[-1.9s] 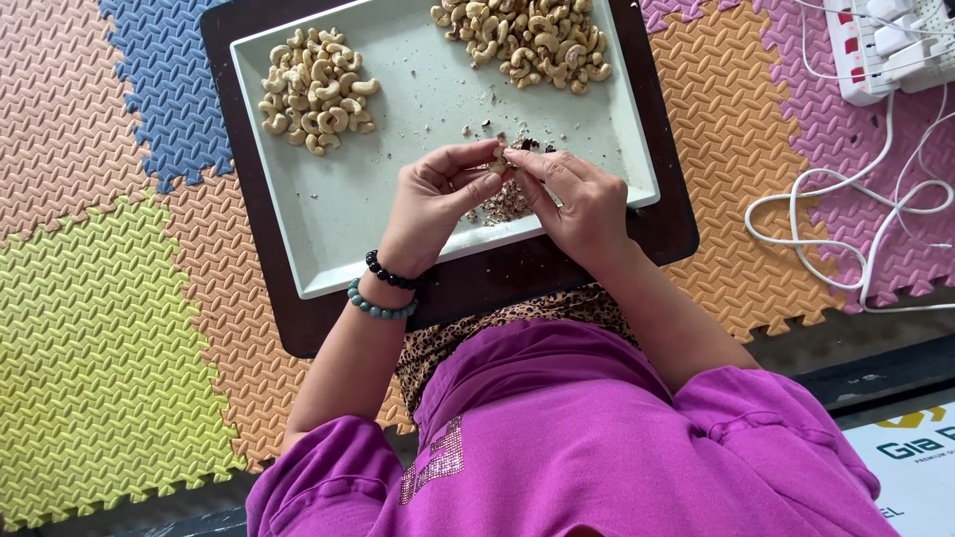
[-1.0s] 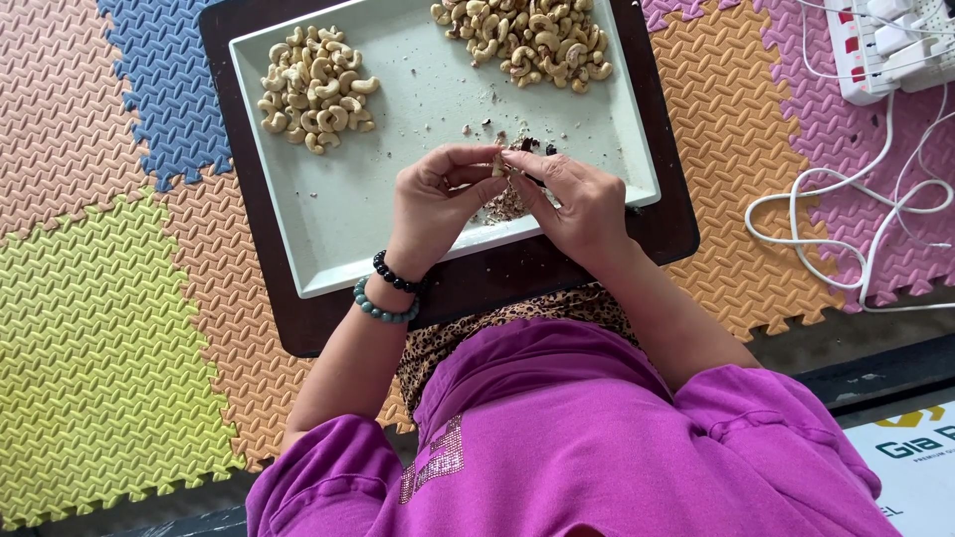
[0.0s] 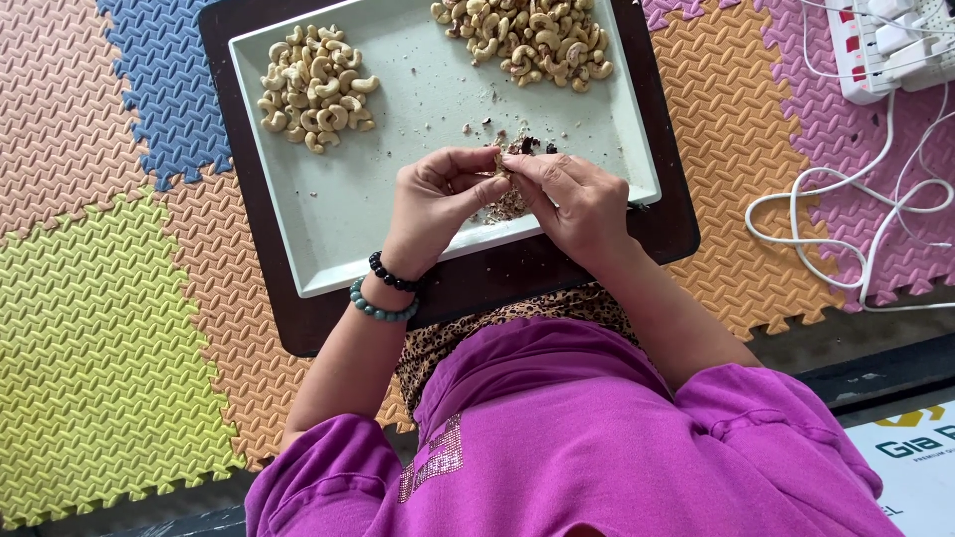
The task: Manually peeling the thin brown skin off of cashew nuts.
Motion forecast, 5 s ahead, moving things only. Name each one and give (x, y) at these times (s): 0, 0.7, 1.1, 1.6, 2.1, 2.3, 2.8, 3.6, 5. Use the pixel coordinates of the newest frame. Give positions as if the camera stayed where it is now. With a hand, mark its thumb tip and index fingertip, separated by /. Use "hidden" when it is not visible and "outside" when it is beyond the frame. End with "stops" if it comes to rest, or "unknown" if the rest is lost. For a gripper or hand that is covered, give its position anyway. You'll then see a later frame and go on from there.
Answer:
left hand: (508, 186)/(493, 153) (499, 171)/(492, 137) (506, 178)/(494, 147) (508, 181)/(495, 150) (507, 188)/(497, 156) (504, 189)/(499, 157) (502, 190)/(493, 140) (499, 176)/(495, 151) (486, 157)/(487, 146)

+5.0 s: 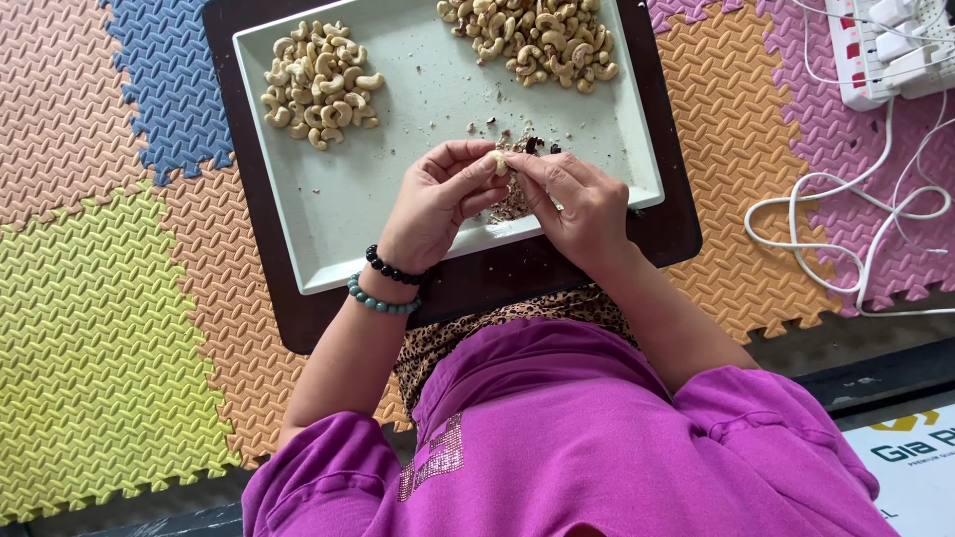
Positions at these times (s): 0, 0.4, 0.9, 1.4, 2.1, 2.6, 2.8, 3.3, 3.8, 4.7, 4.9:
left hand: (489, 158)/(489, 147) (493, 163)/(494, 154) (483, 154)/(491, 154) (502, 170)/(492, 151) (371, 83)/(366, 83) (491, 60)/(482, 50) (491, 64)/(487, 52) (508, 155)/(505, 122) (498, 160)/(496, 127) (510, 172)/(505, 146) (508, 169)/(505, 144)

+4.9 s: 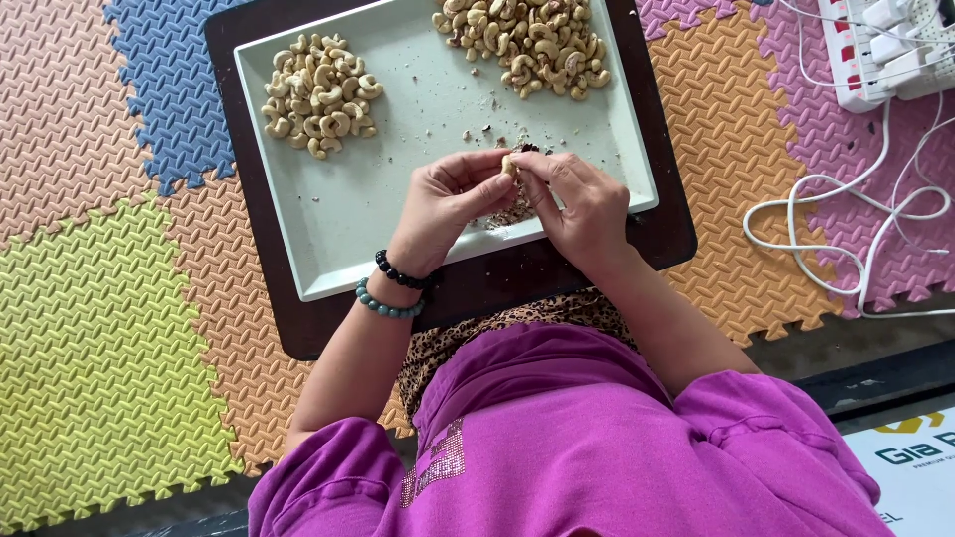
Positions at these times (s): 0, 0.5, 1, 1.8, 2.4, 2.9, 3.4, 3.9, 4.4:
left hand: (508, 177)/(504, 152) (507, 176)/(504, 150) (506, 172)/(503, 149) (499, 171)/(507, 138) (490, 161)/(498, 138) (495, 161)/(501, 146) (499, 171)/(495, 128) stops

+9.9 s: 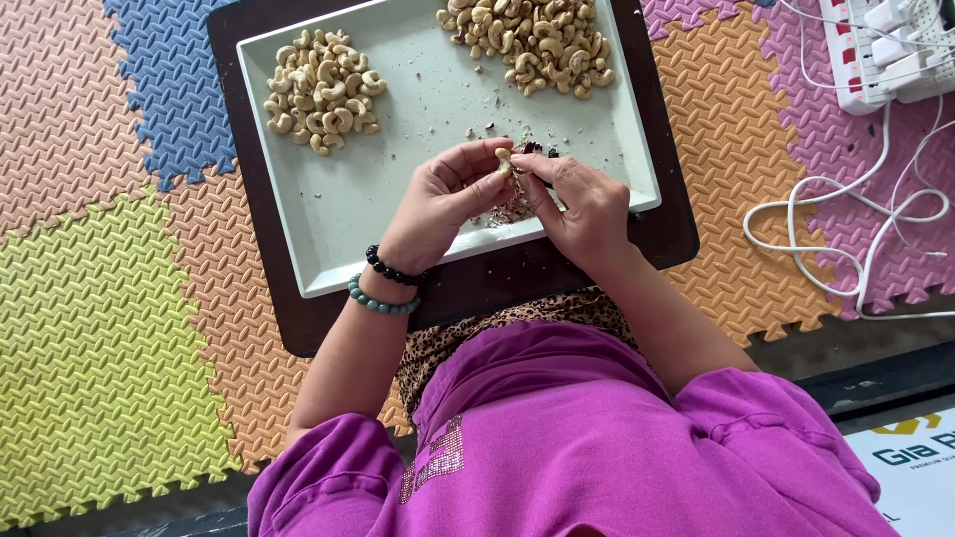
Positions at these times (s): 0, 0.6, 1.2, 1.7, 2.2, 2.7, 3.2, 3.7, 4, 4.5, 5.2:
left hand: (502, 174)/(504, 141) (501, 177)/(505, 146) (502, 178)/(506, 146) (503, 183)/(510, 152) (502, 181)/(506, 145) (509, 185)/(503, 143) (509, 186)/(503, 146) (519, 183)/(512, 148) (519, 182)/(504, 139) (489, 149)/(501, 137) (511, 181)/(499, 136)

